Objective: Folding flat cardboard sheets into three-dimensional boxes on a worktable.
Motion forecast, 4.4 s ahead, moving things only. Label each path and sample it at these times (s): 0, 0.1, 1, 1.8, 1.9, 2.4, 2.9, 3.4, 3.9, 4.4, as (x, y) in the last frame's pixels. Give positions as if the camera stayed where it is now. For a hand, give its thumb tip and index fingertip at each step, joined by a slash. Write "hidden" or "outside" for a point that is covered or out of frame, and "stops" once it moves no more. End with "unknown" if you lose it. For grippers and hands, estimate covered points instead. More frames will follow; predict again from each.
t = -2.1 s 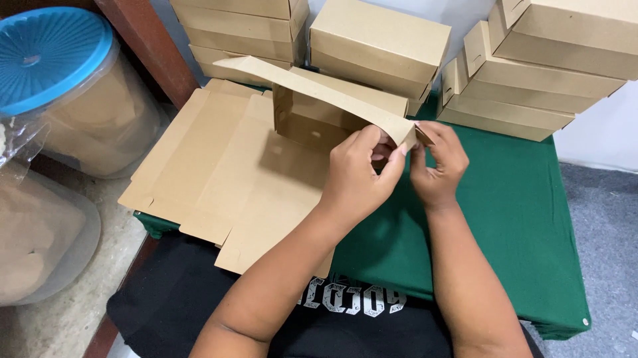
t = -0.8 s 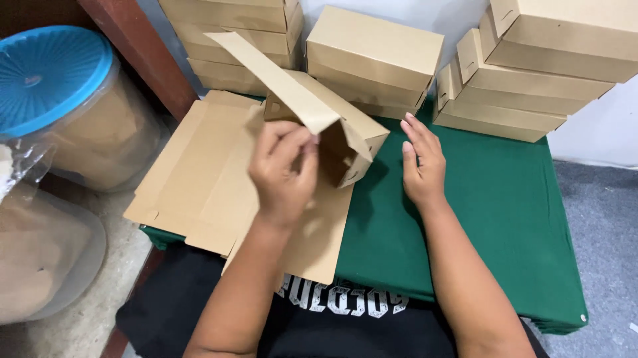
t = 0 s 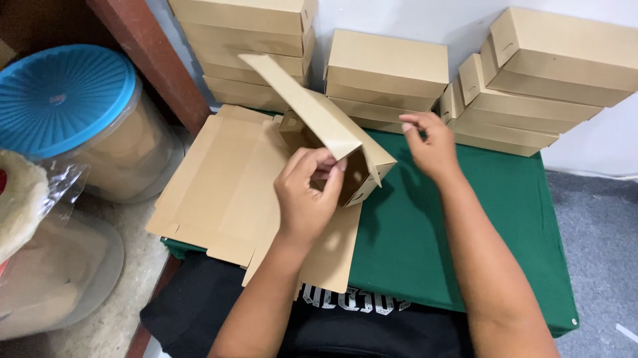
brown cardboard box with hinged lid: (334, 142) (333, 141) (327, 132) (325, 132) (325, 132) (327, 141) (317, 151) (296, 121) (331, 153) (313, 145)
left hand: (337, 161)/(335, 160) (342, 158)/(337, 157) (363, 161)/(361, 158) (354, 160)/(356, 157) (358, 163)/(360, 160) (342, 170)/(354, 169) (254, 108)/(254, 100) (334, 134)/(350, 100) (375, 199)/(393, 202) (371, 204)/(373, 199)
right hand: (406, 128)/(400, 119) (410, 125)/(400, 122) (379, 155)/(380, 160) (370, 161)/(373, 160) (370, 160)/(373, 162) (363, 183)/(375, 134) (349, 204)/(353, 177) (334, 229)/(321, 199) (399, 160)/(393, 164) (378, 183)/(378, 184)

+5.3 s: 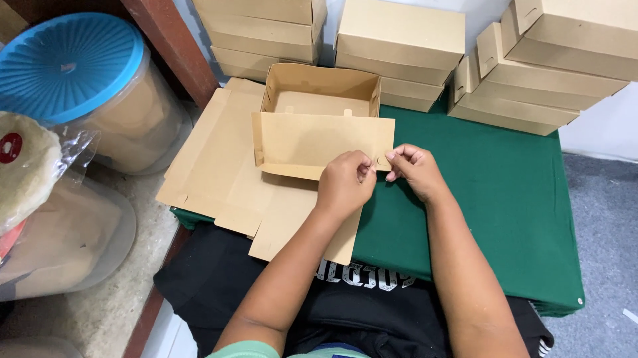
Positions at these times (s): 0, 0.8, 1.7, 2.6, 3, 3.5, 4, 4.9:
brown cardboard box with hinged lid: (322, 119) (324, 117) (322, 117) (327, 115) (328, 115) (328, 110) (327, 110) (302, 111)
left hand: (371, 172)/(368, 170) (366, 170)/(362, 167) (363, 167)/(363, 162) (366, 167)/(365, 163) (365, 167)/(363, 165) (362, 166)/(362, 164) (363, 168)/(370, 158) (309, 174)/(320, 170)
right hand: (389, 156)/(389, 158) (380, 160)/(380, 164) (378, 166)/(382, 165) (379, 168)/(384, 167) (375, 167)/(380, 166) (371, 167)/(371, 163) (374, 164)/(374, 162) (406, 145)/(401, 139)

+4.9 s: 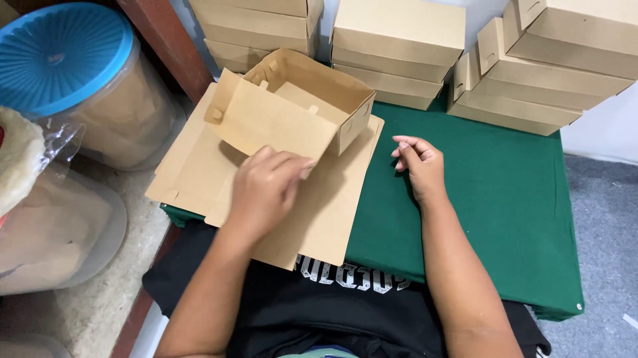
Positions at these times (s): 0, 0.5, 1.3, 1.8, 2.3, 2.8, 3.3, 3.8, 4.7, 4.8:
brown cardboard box with hinged lid: (292, 107) (320, 145) (358, 151) (366, 132) (365, 140) (363, 143) (360, 135) (360, 127) stops
left hand: (298, 173)/(310, 169) (235, 168)/(246, 176) (296, 136)/(290, 104) (303, 122)/(301, 80) (296, 114)/(299, 102) (282, 147)/(294, 103) (303, 149)/(307, 109) (303, 134)/(303, 98) (284, 103)/(285, 86) (313, 111)/(303, 84)
right hand: (402, 145)/(397, 138) (408, 141)/(402, 130) (428, 135)/(424, 125) (441, 134)/(443, 119) (434, 129)/(439, 129) (425, 151)/(435, 114) (415, 174)/(424, 124) (411, 171)/(421, 127) (410, 150)/(412, 133) (408, 151)/(413, 132)

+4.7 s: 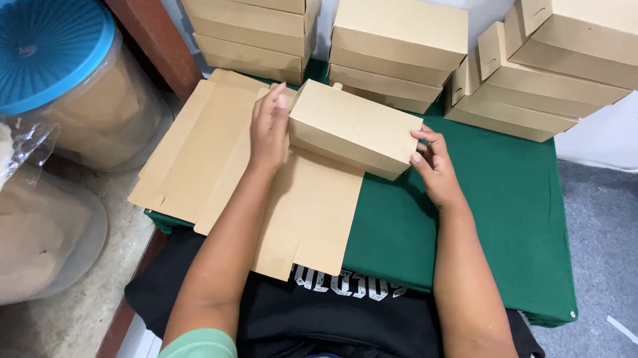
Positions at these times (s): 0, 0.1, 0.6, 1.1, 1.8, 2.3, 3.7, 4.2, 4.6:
brown cardboard box with hinged lid: (355, 129) (359, 128) (371, 131) (376, 132) (377, 135) (376, 132) (372, 131) (378, 137) (374, 145)
left hand: (282, 102)/(283, 83) (312, 111)/(302, 82) (307, 141)/(293, 87) (341, 133)/(330, 93) (340, 124)/(334, 99) (342, 132)/(317, 80) (337, 128)/(304, 87) (320, 124)/(305, 86) (312, 116)/(311, 107)
right hand: (411, 154)/(414, 136) (409, 155)/(415, 136) (433, 153)/(446, 122) (423, 155)/(432, 124) (421, 155)/(430, 125) (422, 154)/(434, 120) (418, 155)/(438, 117) (441, 145)/(449, 117) (458, 134)/(450, 119)

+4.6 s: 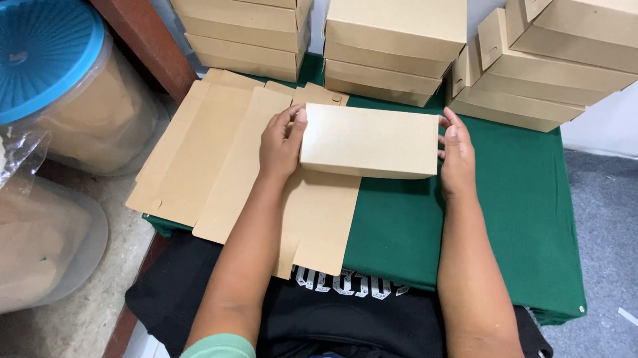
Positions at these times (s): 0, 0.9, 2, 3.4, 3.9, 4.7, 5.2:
brown cardboard box with hinged lid: (369, 141) (366, 140) (373, 130) (374, 124) (373, 122) outside outside
left hand: (304, 114)/(303, 105) (341, 167)/(326, 104) (343, 155)/(309, 87) (317, 124)/(316, 108) (321, 126)/(308, 109) outside (360, 42)/(334, 5)
right hand: (454, 128)/(446, 111) (390, 167)/(408, 123) (398, 160)/(441, 110) (428, 135)/(445, 104) (431, 132)/(440, 110) (502, 19)/outside (433, 73)/(458, 29)

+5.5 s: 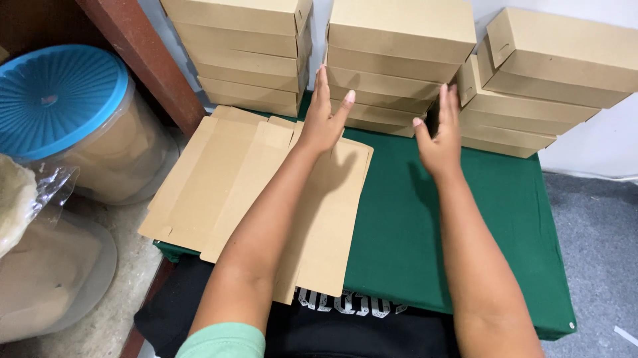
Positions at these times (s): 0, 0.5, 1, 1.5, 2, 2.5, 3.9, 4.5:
flat die-cut cardboard sheet: (302, 207) (302, 207) (285, 205) (279, 212) (271, 214) (275, 206) (270, 208) (231, 190)
left hand: (351, 95)/(321, 66) (338, 158)/(318, 127) (360, 215)/(334, 176) (346, 198)/(334, 187) (299, 189)/(301, 202) (270, 178)/(277, 175) (325, 216)/(297, 187) (223, 180)/(215, 149)
right hand: (419, 119)/(443, 85) (405, 162)/(412, 139) (368, 175)/(365, 167) (368, 181)/(364, 181) (344, 198)/(342, 192) (336, 203)/(336, 185) (338, 205)/(336, 192) (335, 209)/(335, 190)

